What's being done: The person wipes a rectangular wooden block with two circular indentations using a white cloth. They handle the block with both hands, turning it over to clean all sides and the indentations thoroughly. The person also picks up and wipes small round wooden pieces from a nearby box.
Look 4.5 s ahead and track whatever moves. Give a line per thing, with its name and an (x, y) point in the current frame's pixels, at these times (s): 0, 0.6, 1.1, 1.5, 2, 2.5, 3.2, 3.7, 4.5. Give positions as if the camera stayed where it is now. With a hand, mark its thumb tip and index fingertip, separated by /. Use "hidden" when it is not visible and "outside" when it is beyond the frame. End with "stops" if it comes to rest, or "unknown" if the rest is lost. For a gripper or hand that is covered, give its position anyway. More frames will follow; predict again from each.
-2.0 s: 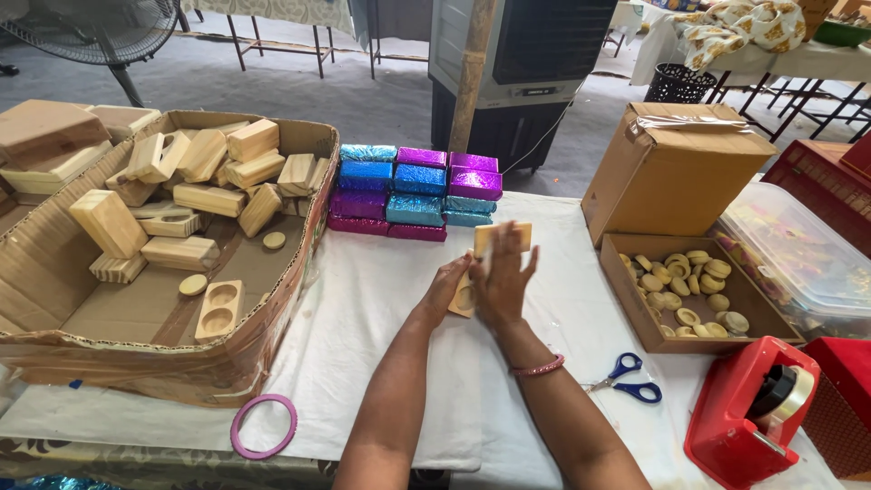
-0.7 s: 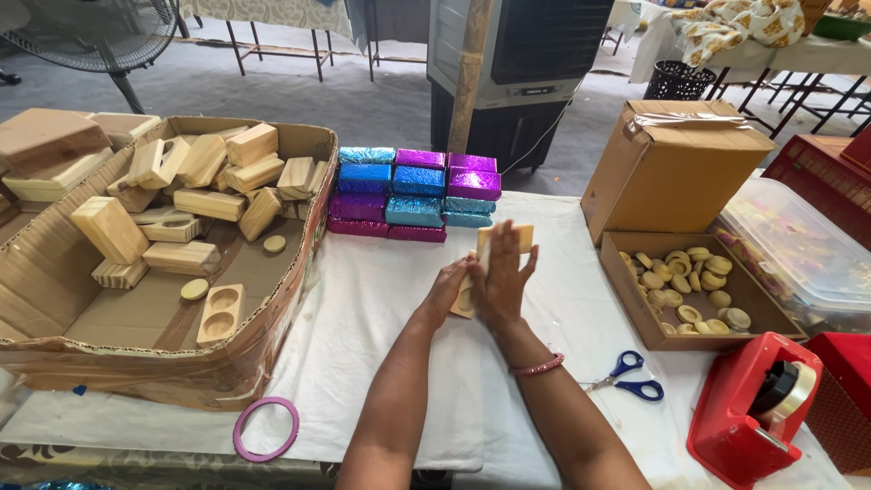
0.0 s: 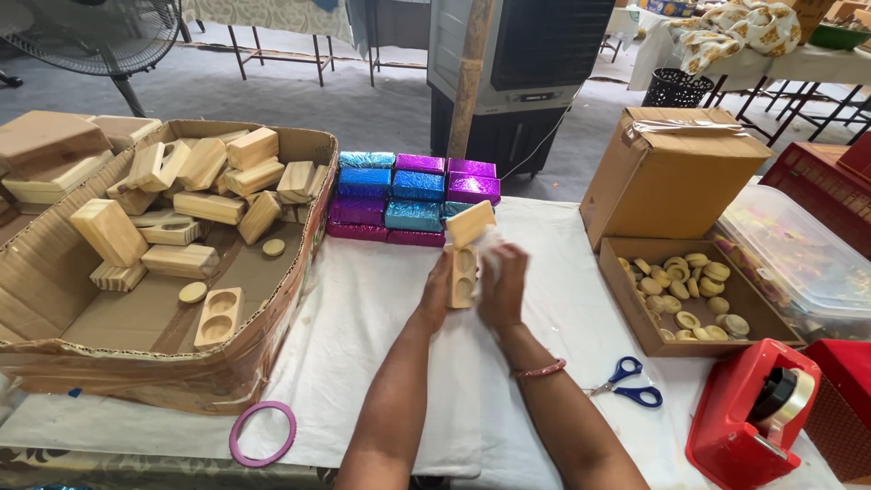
wooden block with two circular indentations and swivel lid: (464, 265) (472, 255) (454, 255) (443, 253) (456, 267) (459, 274) (463, 282) (464, 285) (440, 261)
white cloth: (486, 259) (477, 294) (509, 297) (502, 293) (466, 264) (472, 298) (478, 275) (486, 280) (458, 261)
left hand: (445, 250)/(467, 252) (465, 259)/(463, 238) (444, 251)/(452, 240) (420, 249)/(439, 242) (435, 247)/(457, 252) (466, 267)/(462, 262) (463, 271)/(464, 268) (455, 264)/(464, 275) (424, 253)/(435, 249)
right hand: (488, 259)/(496, 244) (481, 269)/(471, 263) (465, 284)/(460, 260) (453, 295)/(444, 282) (474, 275)/(467, 263) (481, 284)/(475, 275) (460, 276)/(474, 254) (463, 274)/(478, 262) (440, 301)/(448, 256)

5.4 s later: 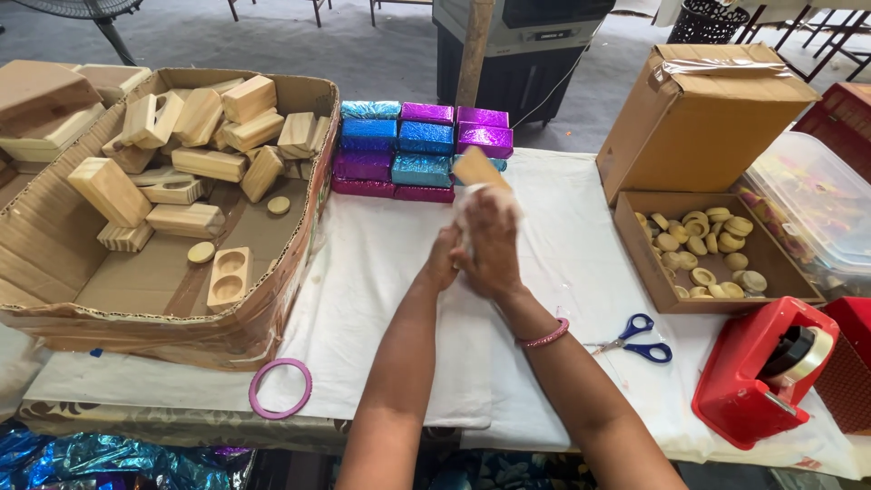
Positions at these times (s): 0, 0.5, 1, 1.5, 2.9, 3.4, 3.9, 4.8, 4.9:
wooden block with two circular indentations and swivel lid: (471, 184) (430, 195) (452, 209) (460, 207) (447, 207) (435, 207) (456, 212) (452, 216) (458, 221)
white cloth: (479, 204) (448, 212) (476, 202) (482, 199) (468, 221) (662, 424) stops
left hand: (458, 215)/(481, 207) (412, 206)/(445, 194) (435, 206)/(448, 200) (444, 204)/(466, 207) (435, 203)/(447, 190) (412, 211)/(435, 201) (431, 203)/(457, 202) (436, 208)/(451, 202) (440, 211)/(455, 205)
right hand: (453, 249)/(470, 202) (424, 269)/(429, 222) (454, 236)/(467, 201) (450, 242)/(472, 200) (456, 236)/(469, 218) (536, 194)/(550, 203) (663, 241)/(661, 235) (694, 200)/(721, 179) (719, 172)/(744, 156)

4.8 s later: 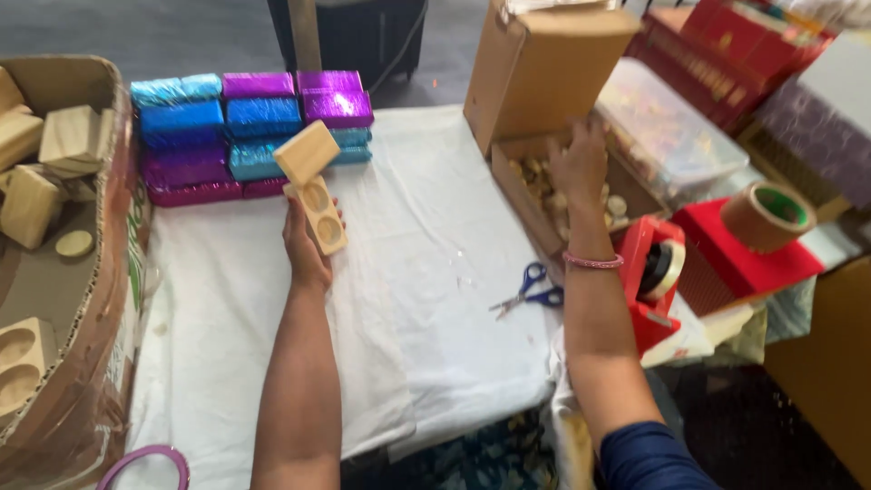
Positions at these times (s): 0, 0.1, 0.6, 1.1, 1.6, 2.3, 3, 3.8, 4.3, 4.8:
wooden block with two circular indentations and swivel lid: (316, 201) (324, 205) (341, 242) (341, 242) (341, 242) (341, 242) (341, 242) (341, 242) (341, 242) (346, 226)
white cloth: (561, 388) (561, 388) (561, 388) (562, 360) (478, 278) (457, 254) (453, 254) (458, 248) (447, 246) (444, 259)
left hand: (291, 197)/(311, 185) (297, 200)/(317, 188) (342, 210)/(304, 183) (551, 378)/(545, 361) (463, 260)/(467, 245) (489, 279)/(482, 264) (488, 280)/(481, 266) (489, 279)/(482, 254) (487, 277)/(479, 253) (369, 230)/(308, 185)
right hand: (552, 143)/(570, 119) (567, 114)/(585, 95) (624, 99)/(640, 89) (641, 80)/(646, 84) (526, 166)/(524, 154) (527, 171)/(525, 165) (534, 170)/(534, 161) (531, 158)/(534, 155) (535, 167)/(546, 159) (452, 277)/(432, 240)

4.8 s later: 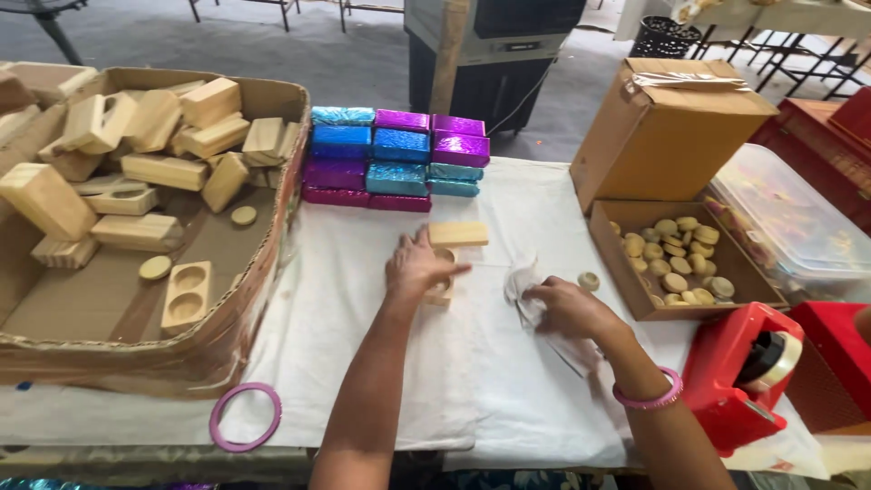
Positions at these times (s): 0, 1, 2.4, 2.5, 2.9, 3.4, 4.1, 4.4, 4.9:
wooden block with two circular indentations and swivel lid: (444, 261) (446, 233) (427, 227) (416, 231) (437, 230) (445, 246) (463, 234) (473, 234) (466, 246)
white cloth: (538, 306) (467, 224) (426, 253) (426, 280) (451, 286) (453, 301) (468, 298) (473, 303) (485, 275)
left hand: (467, 268)/(422, 220) (437, 225)/(445, 209) (405, 224)/(432, 224) (393, 222)/(421, 219) (426, 225)/(440, 220) (436, 233)/(446, 235) (445, 227)/(448, 217) (468, 240)/(455, 223) (458, 244)/(463, 231)
right hand: (535, 328)/(522, 289) (467, 246)/(471, 219) (437, 292)/(420, 275) (437, 298)/(428, 288) (454, 258)/(459, 238) (456, 259)/(464, 263) (472, 252)/(480, 246) (473, 255)/(488, 240) (507, 242)/(506, 240)

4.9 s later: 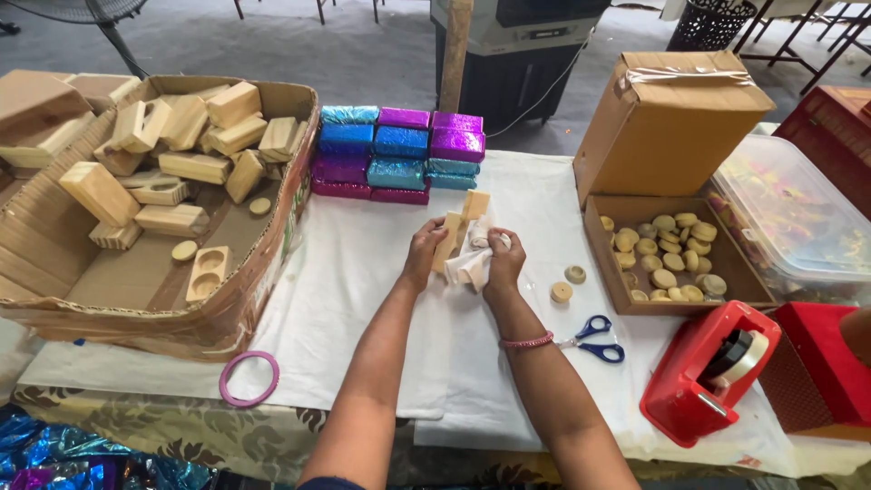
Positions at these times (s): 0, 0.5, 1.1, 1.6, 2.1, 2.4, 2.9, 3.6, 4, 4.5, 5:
wooden block with two circular indentations and swivel lid: (452, 234) (445, 237) (443, 233) (441, 230) (445, 233) (445, 241) (436, 231) (442, 238) (443, 238) (435, 230) (434, 236)
white cloth: (471, 261) (448, 284) (444, 274) (443, 275) (448, 278) (447, 281) (442, 299) (448, 301) (441, 283) (436, 289) (443, 265)
left hand: (443, 232)/(451, 220) (435, 223)/(449, 212) (432, 220)/(447, 219) (429, 218)/(443, 217) (434, 218)/(451, 221) (433, 224)/(451, 230) (413, 227)/(437, 226) (421, 223)/(445, 226) stops
right hand: (492, 231)/(492, 229) (453, 243)/(454, 233) (452, 236)/(452, 226) (448, 239)/(446, 224) (456, 239)/(457, 230) (450, 243)/(447, 237) (435, 266)/(433, 264) (441, 267)/(436, 268) (456, 243)/(457, 232) (441, 249)/(440, 239) (442, 241)/(438, 236)

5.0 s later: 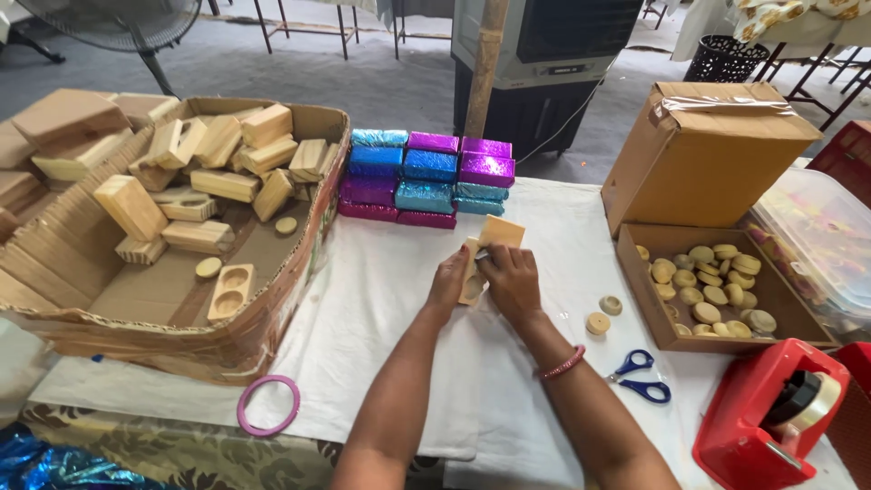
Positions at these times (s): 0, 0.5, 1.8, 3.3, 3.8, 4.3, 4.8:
wooden block with two circular indentations and swivel lid: (474, 263) (479, 249) (457, 236) (468, 249) (462, 233) (473, 246) (477, 240)
white cloth: (487, 293) (493, 283) (460, 259) (489, 302) (468, 275) (475, 294) (475, 299)
left hand: (466, 246)/(484, 252) (461, 245)/(475, 243) (425, 241)/(462, 230) (445, 240)/(456, 235) (453, 238)/(466, 237) (479, 262)/(470, 237) (475, 256)/(468, 239)
right hand: (487, 267)/(483, 262) (520, 250)/(513, 251) (447, 277)/(447, 255) (488, 250)/(485, 232) (453, 268)/(478, 224) (493, 250)/(485, 236) (482, 252)/(484, 240)

